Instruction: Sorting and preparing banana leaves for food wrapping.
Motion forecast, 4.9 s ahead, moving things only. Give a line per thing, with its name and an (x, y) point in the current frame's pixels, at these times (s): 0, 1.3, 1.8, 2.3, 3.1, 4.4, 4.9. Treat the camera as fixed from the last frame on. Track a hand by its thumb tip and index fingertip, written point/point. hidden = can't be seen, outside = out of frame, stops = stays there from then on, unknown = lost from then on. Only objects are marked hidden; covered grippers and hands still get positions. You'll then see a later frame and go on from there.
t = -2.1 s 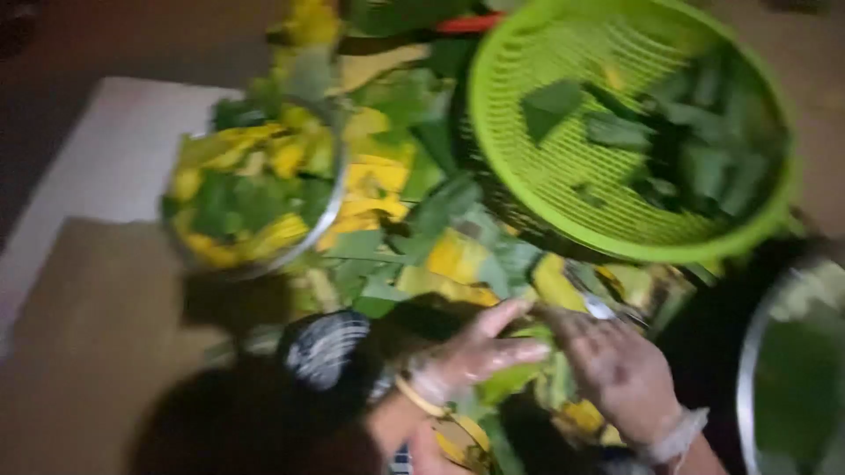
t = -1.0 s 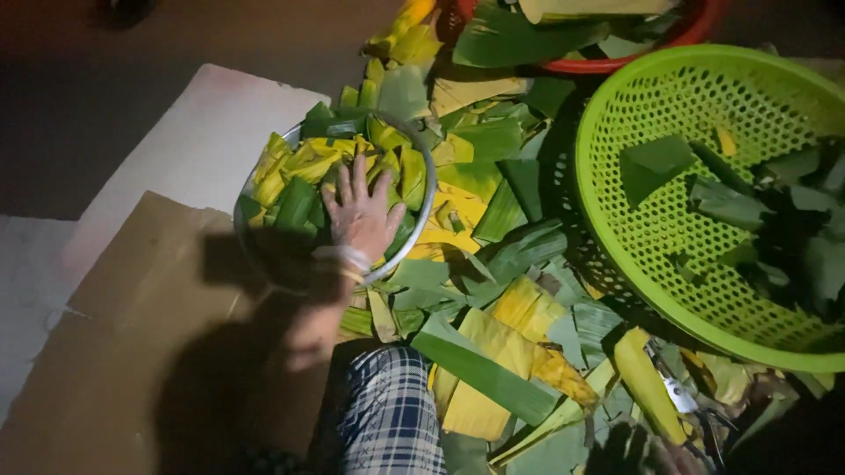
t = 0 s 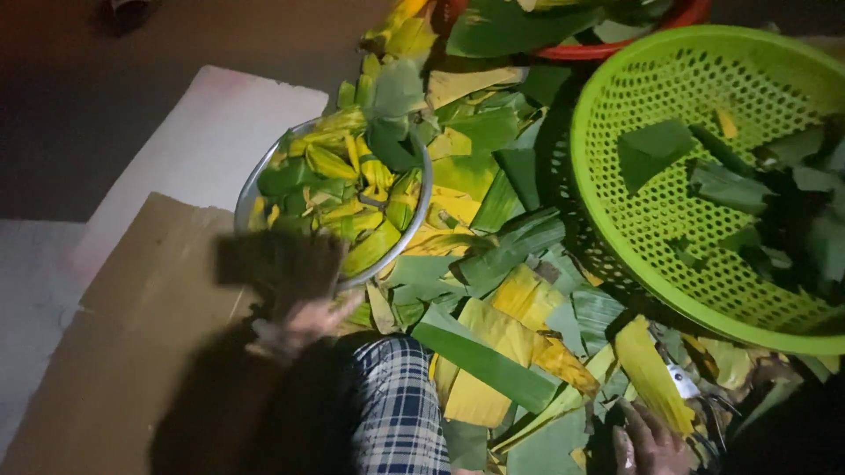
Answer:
large pale green banana leaf sheet: (499, 206) (519, 210) (486, 180) (603, 232) (500, 277) (463, 267) (485, 268)
broad yellow banana leaf piece: (486, 363) (486, 363) (486, 363) (486, 363) (486, 363) (486, 363) (531, 361)
left hand: (368, 303)/(343, 246) (533, 232)/(522, 218) (449, 196)/(446, 182) (504, 291)/(506, 331) (453, 310)/(428, 287) (429, 289)/(421, 287) (454, 299)/(457, 286)
right hand: (615, 428)/(622, 397) (621, 428)/(622, 403) (621, 427)/(622, 406) (636, 432)/(636, 406) (645, 417)/(664, 388) (572, 367)/(576, 324) (601, 368)/(586, 351)

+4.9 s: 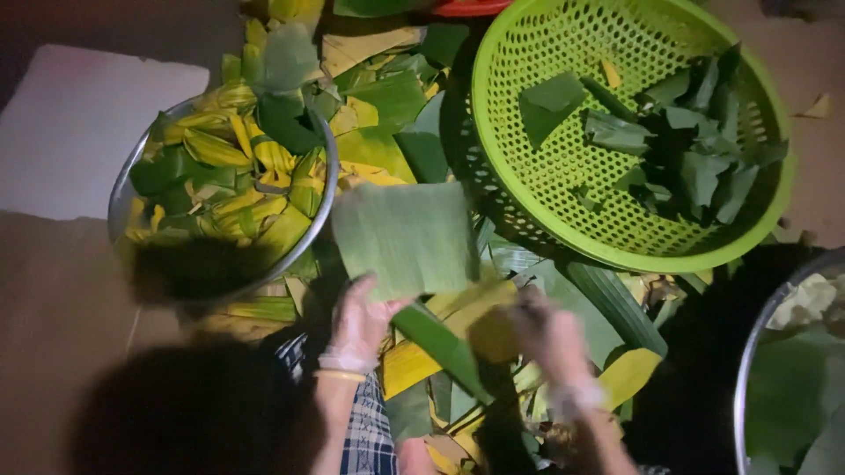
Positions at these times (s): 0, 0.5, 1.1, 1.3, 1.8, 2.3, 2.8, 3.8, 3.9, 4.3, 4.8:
large pale green banana leaf sheet: (404, 240) (482, 279) (493, 315) (499, 317) (490, 324) (468, 338) (477, 327) (469, 327) (466, 332) (479, 333) (489, 338)
broad yellow banana leaf piece: (462, 323) (607, 275) (479, 261) (477, 260) (467, 269) (457, 266) (460, 275) (476, 243) (471, 250) (480, 257) (472, 258)
dark green banana leaf piece: hidden hidden hidden hidden (733, 188) (733, 188) (712, 193) (454, 309) (450, 300) (452, 294) (448, 315)
left hand: (375, 276)/(379, 263) (424, 296)/(427, 285) (447, 341)/(452, 320) (446, 304)/(426, 289) (439, 297)/(434, 289) (432, 296)/(429, 282) (434, 296)/(427, 292) (410, 291)/(422, 284) (429, 309)/(433, 280) (414, 304)/(414, 281) (449, 303)/(439, 289)
right hand: (524, 318)/(509, 305) (673, 270)/(656, 258) (492, 304)/(491, 315) (485, 302)/(480, 293) (466, 315)/(468, 318) (672, 209)/(659, 203) (700, 186)/(692, 184) (484, 299)/(494, 290) (459, 299)/(477, 291) (468, 310)/(479, 290) (458, 309)/(457, 299)

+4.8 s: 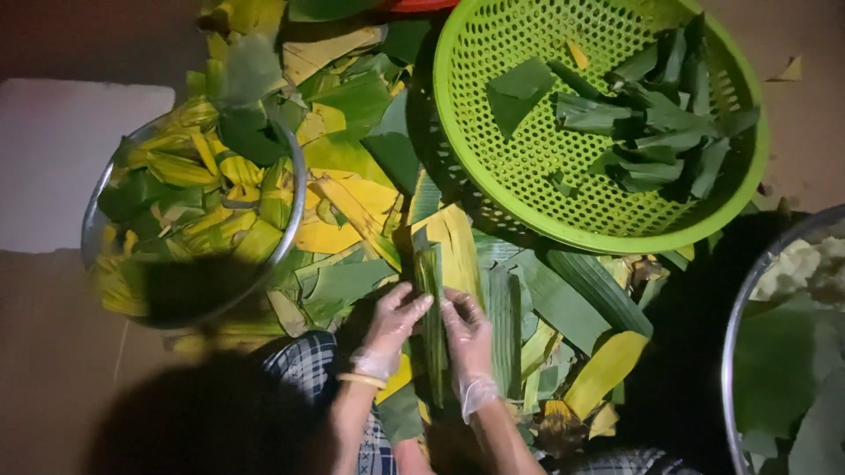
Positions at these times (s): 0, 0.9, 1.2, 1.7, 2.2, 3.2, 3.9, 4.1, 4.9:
large pale green banana leaf sheet: (475, 330) (500, 359) (495, 360) (476, 335) (448, 322) (452, 317) (423, 291) (432, 295) (452, 295)
broad yellow banana leaf piece: (452, 251) (483, 302) (483, 257) (465, 261) (416, 257) (414, 254) (378, 237) (383, 237) (408, 235)
dark green banana leaf piece: (430, 310) hidden hidden (443, 356) (417, 310) (406, 309) (375, 286) (383, 289) (396, 289)
long yellow leaf strip: (354, 206) (354, 206) (352, 188) (398, 108) (499, 254) (514, 249) stops
browned yellow leaf scrap: hidden hidden hidden hidden hidden hidden (518, 374) (535, 367) (414, 242)
left hand: (431, 298)/(422, 285) (438, 328)/(422, 312) (462, 334)/(442, 320) (453, 308)/(431, 301) (407, 317)/(419, 288) (408, 297)/(400, 287) (381, 278)/(373, 280) (385, 281)/(380, 281) (397, 292)/(399, 292)
right hand: (440, 303)/(440, 294) (408, 192)/(409, 189) (376, 188)/(369, 176) (427, 148)/(440, 149) (523, 309)/(536, 286) (504, 266)/(518, 241) (517, 381)/(520, 362) (530, 368)/(544, 363) (448, 301)/(443, 274)

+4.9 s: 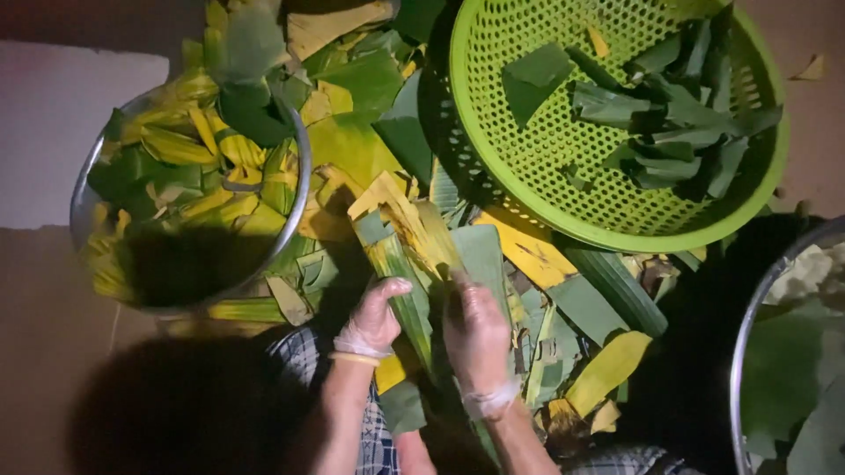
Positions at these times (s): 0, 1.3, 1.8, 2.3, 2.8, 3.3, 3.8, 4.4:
large pale green banana leaf sheet: (456, 290) (447, 291) (430, 298) (468, 321) (463, 300) (479, 290) (486, 286) (495, 332)
broad yellow banana leaf piece: (412, 227) (410, 239) (388, 232) (415, 257) (402, 245) (408, 216) (446, 210) (418, 278)
dark green banana leaf piece: (399, 284) (412, 298) hidden hidden hidden hidden hidden hidden
browned yellow leaf scrap: (422, 237) (408, 252) hidden hidden hidden hidden hidden hidden
left hand: (399, 286)/(401, 286) (412, 285)/(400, 269) (406, 257)/(425, 261) (463, 288)/(471, 267) (451, 269)/(464, 264) (480, 251)/(481, 240) (504, 256)/(505, 270) (482, 338)/(485, 315)
right hand: (455, 300)/(452, 272) (470, 312)/(517, 261) (443, 340)/(452, 308) (501, 351)/(497, 306) (478, 343)/(487, 287) (509, 330)/(507, 318) (492, 336)/(507, 316) (512, 366)/(516, 352)

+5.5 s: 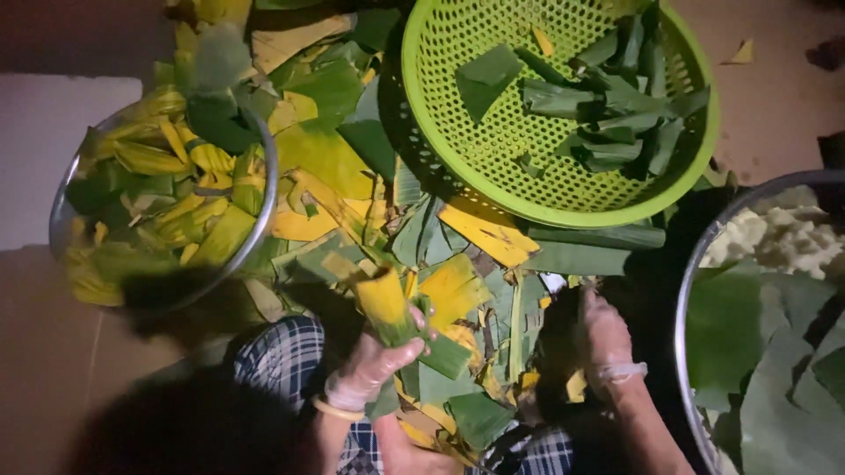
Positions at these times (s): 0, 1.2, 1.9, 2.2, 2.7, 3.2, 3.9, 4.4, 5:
large pale green banana leaf sheet: (400, 336) (410, 333) (419, 366) (428, 351) (440, 345) (438, 352) (464, 296) (583, 311) (517, 327)
broad yellow banana leaf piece: (382, 298) (438, 281) (462, 332) (464, 310) hidden hidden hidden hidden hidden
metal scissors: (557, 282) (546, 334) (544, 342) (554, 297) (561, 296) stops
left hand: (422, 339)/(419, 310) (429, 347)/(422, 353) (416, 395)/(422, 375) (422, 374)/(414, 325) (464, 360)/(443, 340) (482, 342)/(490, 321) (464, 282)/(460, 271) (516, 304)/(498, 301) (409, 288)/(414, 266)
right hand: (597, 322)/(588, 294) (549, 372)/(547, 337) (547, 364)/(541, 356) (572, 319)/(567, 286) (462, 344)/(471, 332) (487, 348)/(462, 314) (477, 315)/(474, 279) (589, 313)/(573, 284) (543, 327)/(522, 301)

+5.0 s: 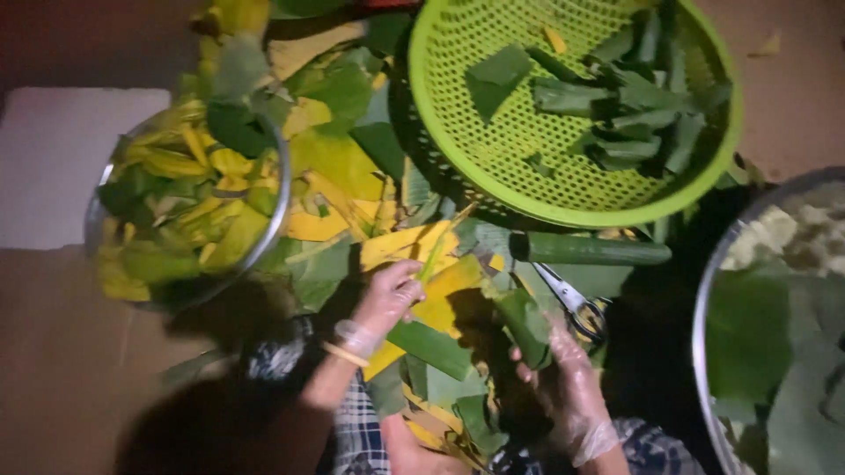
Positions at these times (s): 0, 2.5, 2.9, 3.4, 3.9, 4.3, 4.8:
large pale green banana leaf sheet: (524, 327) (551, 293) (487, 281) (476, 283) (466, 281) (467, 276) (463, 291)
thin leaf tying strip: (437, 251) (516, 115) stops
green leaf tying strip: hidden (446, 277) (452, 273) (518, 269) (473, 268) (492, 267) (484, 292)
left hand: (417, 287)/(422, 266) (471, 242)/(476, 242) (465, 295)/(457, 284) (453, 296)/(451, 288) (466, 277)/(457, 287) (446, 287)/(478, 268) (465, 324)/(455, 262)
right hand: (550, 328)/(531, 302) (584, 312)/(550, 269) (512, 288)/(504, 260) (495, 292)/(498, 274) (455, 312)/(467, 279) (480, 288)/(483, 293) (490, 312)/(493, 295)

